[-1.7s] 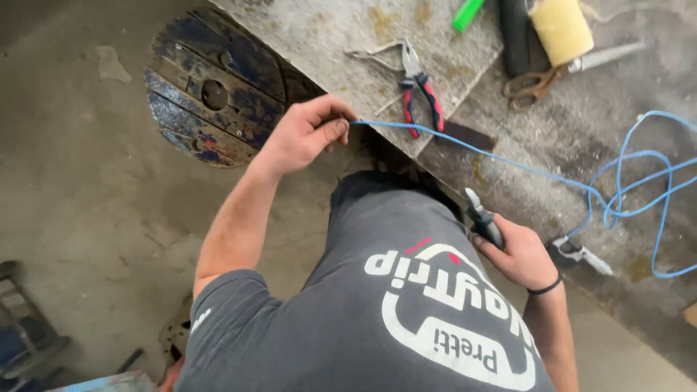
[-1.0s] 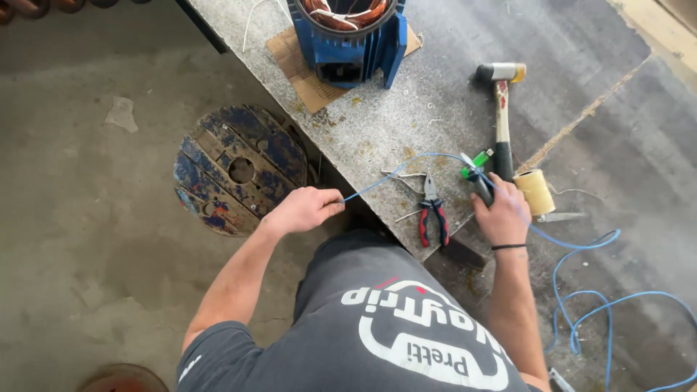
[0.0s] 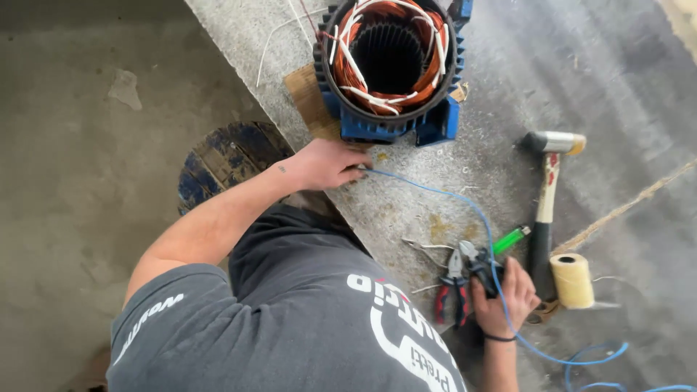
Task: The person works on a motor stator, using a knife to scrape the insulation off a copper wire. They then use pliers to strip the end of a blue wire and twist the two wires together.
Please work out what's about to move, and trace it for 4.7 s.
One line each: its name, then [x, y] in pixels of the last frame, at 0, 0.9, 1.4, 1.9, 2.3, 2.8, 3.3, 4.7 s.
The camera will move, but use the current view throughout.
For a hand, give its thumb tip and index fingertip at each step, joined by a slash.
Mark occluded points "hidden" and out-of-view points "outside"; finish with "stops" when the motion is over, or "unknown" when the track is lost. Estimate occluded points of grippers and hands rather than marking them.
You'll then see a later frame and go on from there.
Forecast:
blue wire: [497, 278] [485, 247] [443, 218] [510, 236] stops
small metal nippers: [428, 250] [428, 250] [428, 250] [428, 250] [412, 248] [378, 178] [377, 191] [387, 207]
left hand: [359, 177]/[369, 166] [339, 203]/[363, 208] [330, 200]/[343, 203] [362, 205]/[394, 199] [313, 176]/[343, 169] [272, 79]/[288, 52] [289, 23]/outside [305, 85]/[312, 69]
right hand: [474, 279]/[511, 259] [441, 292]/[475, 306] [431, 291]/[461, 295] [412, 267]/[438, 267] [407, 257]/[416, 243] [380, 186]/[384, 182] [371, 189]/[380, 186] [361, 211]/[366, 208]

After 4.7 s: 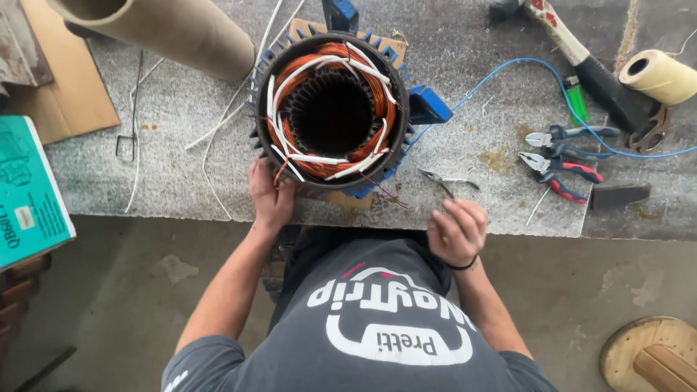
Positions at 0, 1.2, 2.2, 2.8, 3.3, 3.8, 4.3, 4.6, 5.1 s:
small metal nippers: [444, 181] [444, 181] [444, 181] [444, 181] [444, 181] [444, 181] [536, 179] [571, 221] hidden
left hand: [288, 176]/[279, 159] [296, 176]/[264, 143] [295, 180]/[286, 132] [293, 163]/[295, 113] [282, 122]/[286, 89] [495, 213]/[492, 179] [559, 229]/[575, 194] [605, 233]/[624, 215] outside
right hand: [433, 215]/[436, 211] [439, 219]/[443, 209] [442, 215]/[442, 209] [445, 218]/[444, 213] [465, 247]/[471, 244] [548, 375]/[540, 372] [537, 340]/[529, 329] [579, 356]/[568, 349] [683, 324]/[677, 313]

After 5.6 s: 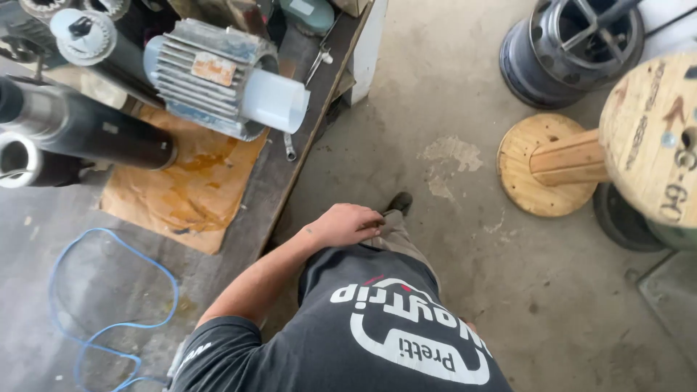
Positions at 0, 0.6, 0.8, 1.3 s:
left hand: [376, 229]/[379, 219] [387, 73]/[383, 67] [371, 9]/outside outside
right hand: [433, 300]/[431, 306] [448, 15]/[446, 15] outside outside

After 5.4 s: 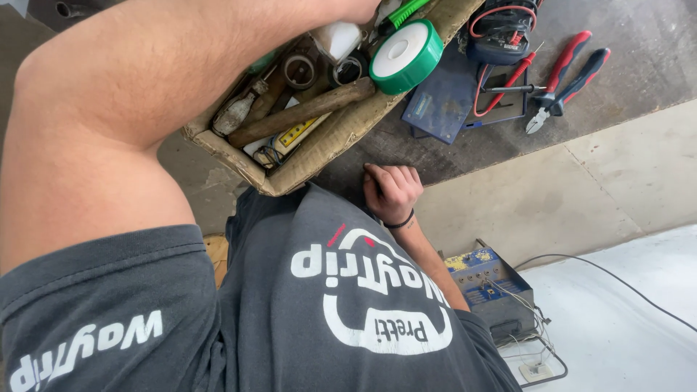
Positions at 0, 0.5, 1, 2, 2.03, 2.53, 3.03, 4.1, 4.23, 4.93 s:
right hand: [372, 172]/[369, 166] [373, 172]/[371, 166] [373, 178]/[371, 170] outside outside outside outside unknown

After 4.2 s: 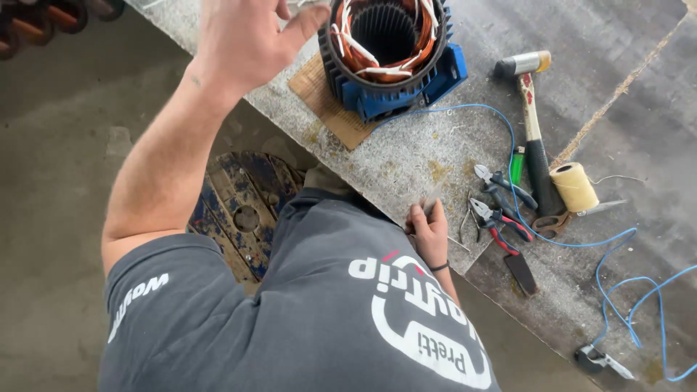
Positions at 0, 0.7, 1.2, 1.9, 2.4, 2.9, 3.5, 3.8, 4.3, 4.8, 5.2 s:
steel knife blade: [427, 209] [446, 184] [447, 183] [422, 170] [428, 170] [428, 170] [428, 170] [428, 170] [428, 170] [437, 175] [301, 83]
copper lead wire with white sleeve: hidden [321, 20] [316, 34] [306, 50] [327, 77] [331, 82] [326, 70] [326, 70] [324, 60] [323, 63] [324, 67]
left hand: [322, 5]/outside [283, 61]/[294, 45] [280, 56]/[294, 51] [264, 80]/[275, 81] [275, 114]/[299, 95] [303, 109]/[300, 104] [272, 48]/[286, 60] [284, 105]/[303, 111] [296, 117]/[299, 114] [287, 127]/[287, 117] [283, 126]/[288, 118]
right hand: [412, 206]/[412, 208] [436, 188]/[453, 192] [438, 183]/[454, 188] [417, 168]/[431, 172] [312, 104]/[314, 107] [319, 107]/[322, 117] [323, 125]/[326, 131] [304, 130]/[307, 135] [409, 177]/[412, 180] [427, 190]/[435, 192] [326, 115]/[323, 96]

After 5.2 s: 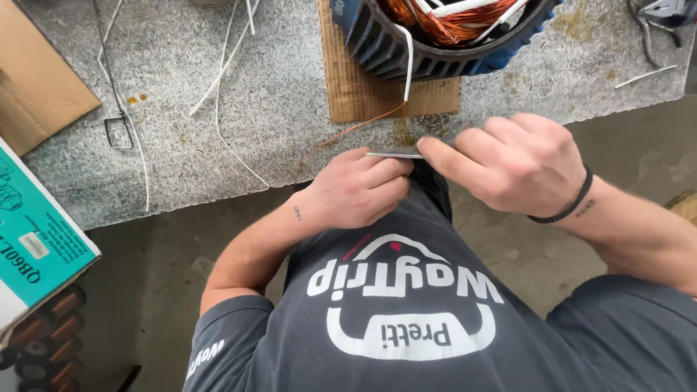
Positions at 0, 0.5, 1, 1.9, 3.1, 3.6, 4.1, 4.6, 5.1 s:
steel knife blade: [397, 154] [419, 106] [411, 115] [402, 137] [405, 112] [406, 113] [410, 120] [398, 134] [379, 136]
copper lead wire with white sleeve: [404, 109] [399, 107] [391, 117] [387, 118] [391, 113] [395, 118] [399, 124] [388, 115] [383, 117]
left hand: [396, 198]/[399, 189] [397, 198]/[396, 190] [384, 200]/[381, 198] [334, 186]/[346, 198] [366, 167]/[361, 161] [373, 176]/[364, 168] [396, 205]/[397, 196] [327, 179]/[339, 194] [313, 173]/[322, 191]
right hand: [454, 151]/[431, 137] [475, 121]/[454, 109] [464, 123]/[448, 116] [445, 133]/[437, 128] [461, 148]/[445, 117] [464, 145]/[442, 113] [466, 141]/[449, 125] [446, 129]/[433, 119] [392, 133]/[393, 119]

